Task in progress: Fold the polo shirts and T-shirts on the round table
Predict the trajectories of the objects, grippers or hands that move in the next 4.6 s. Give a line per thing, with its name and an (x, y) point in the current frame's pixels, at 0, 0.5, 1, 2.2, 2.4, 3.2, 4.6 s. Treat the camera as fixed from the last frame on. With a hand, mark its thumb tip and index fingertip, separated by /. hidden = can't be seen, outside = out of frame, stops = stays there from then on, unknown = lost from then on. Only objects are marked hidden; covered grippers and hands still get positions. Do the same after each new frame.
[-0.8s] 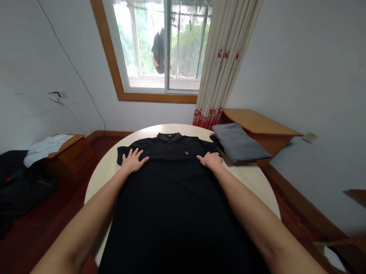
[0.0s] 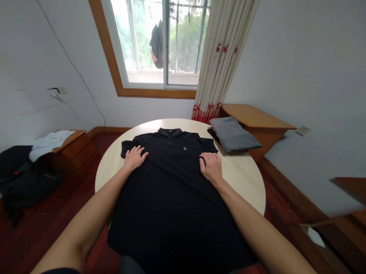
black polo shirt: (172, 190) (174, 187) (172, 180) (172, 168) (173, 169) (173, 179) (172, 180)
left hand: (147, 152)/(144, 148) (151, 149)/(148, 145) (145, 145)/(135, 142) (160, 134)/(155, 131) (168, 139)/(166, 134) (168, 167)/(167, 158) unknown
right hand: (201, 159)/(198, 156) (190, 152)/(191, 145) (195, 142)/(202, 139) (181, 133)/(184, 131) (174, 140)/(176, 137) (189, 159)/(191, 153) (192, 154)/(192, 155)

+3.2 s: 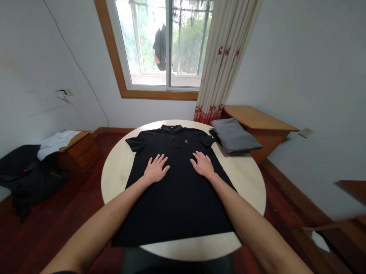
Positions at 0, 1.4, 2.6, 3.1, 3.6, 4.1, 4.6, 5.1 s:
black polo shirt: (174, 179) (174, 179) (174, 174) (177, 172) stops
right hand: (190, 160)/(192, 154) (194, 154)/(193, 156) (193, 154)/(193, 155) (203, 143)/(206, 139) (205, 136)/(209, 139) (202, 138)/(208, 139) (188, 142)/(189, 139) (189, 139)/(194, 139)

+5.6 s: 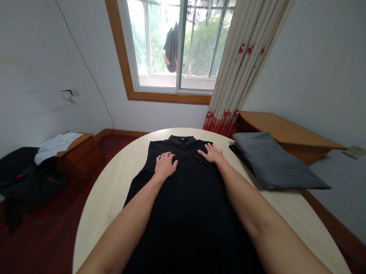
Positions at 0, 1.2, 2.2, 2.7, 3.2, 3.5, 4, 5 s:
black polo shirt: (186, 196) (185, 202) (186, 214) (187, 217) (187, 215) (188, 219) (206, 218) (201, 200)
left hand: (177, 161)/(176, 156) (171, 157)/(163, 150) (180, 181)/(176, 170) (171, 207)/(168, 189) (137, 204)/(129, 192) (134, 229)/(128, 228) (201, 235)/(196, 224) (171, 147)/(171, 144)
right hand: (198, 151)/(205, 145) (202, 165)/(207, 157) (198, 183)/(200, 172) (206, 204)/(208, 188) (225, 201)/(227, 189) (225, 200)/(227, 189) (227, 203)/(227, 191) (200, 246)/(186, 233)

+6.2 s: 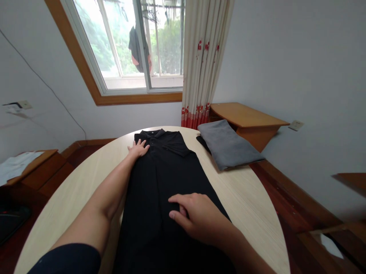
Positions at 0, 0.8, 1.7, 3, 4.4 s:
black polo shirt: (166, 190) (165, 197) (164, 200) (167, 196) (156, 203)
left hand: (150, 145)/(145, 140) (159, 232)/(164, 204) outside outside/(186, 234) (182, 258)/(195, 248)
right hand: (170, 214)/(166, 205) (174, 201)/(173, 194) (179, 188)/(181, 188) (199, 179)/(201, 174) (181, 182)/(179, 175)

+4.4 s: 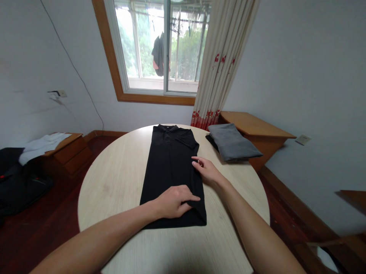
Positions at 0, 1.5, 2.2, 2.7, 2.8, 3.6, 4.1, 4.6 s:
black polo shirt: (173, 174) (176, 181) (175, 177) (174, 178) (175, 177) (172, 167) (175, 177) (175, 177)
left hand: (192, 204)/(201, 202) (189, 213)/(197, 208) (195, 218)/(196, 214) (195, 246)/(190, 227) (194, 241)/(192, 225) (190, 218)/(190, 216) (171, 185)/(172, 167) (150, 173)/(158, 168)
right hand: (192, 163)/(190, 160) (192, 143)/(194, 144) (176, 140)/(179, 136) (171, 145)/(175, 139) (170, 144)/(175, 140) unknown

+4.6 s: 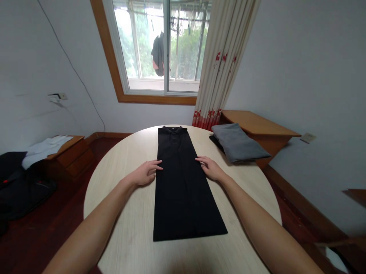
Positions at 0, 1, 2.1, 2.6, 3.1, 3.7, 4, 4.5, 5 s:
black polo shirt: (181, 180) (176, 170) (178, 190) (177, 186) (177, 184) (177, 181) (178, 183) (174, 178) (177, 178)
left hand: (155, 177)/(163, 171) (158, 161)/(153, 168) (162, 160)/(158, 160) (157, 155)/(154, 151) unknown
right hand: (200, 165)/(193, 161) (194, 161)/(196, 162) (193, 165)/(192, 160) (190, 160)/(190, 149) (191, 159)/(192, 149) (192, 164)/(193, 155) (179, 174)/(178, 163) (188, 164)/(190, 156) (183, 175)/(180, 167)

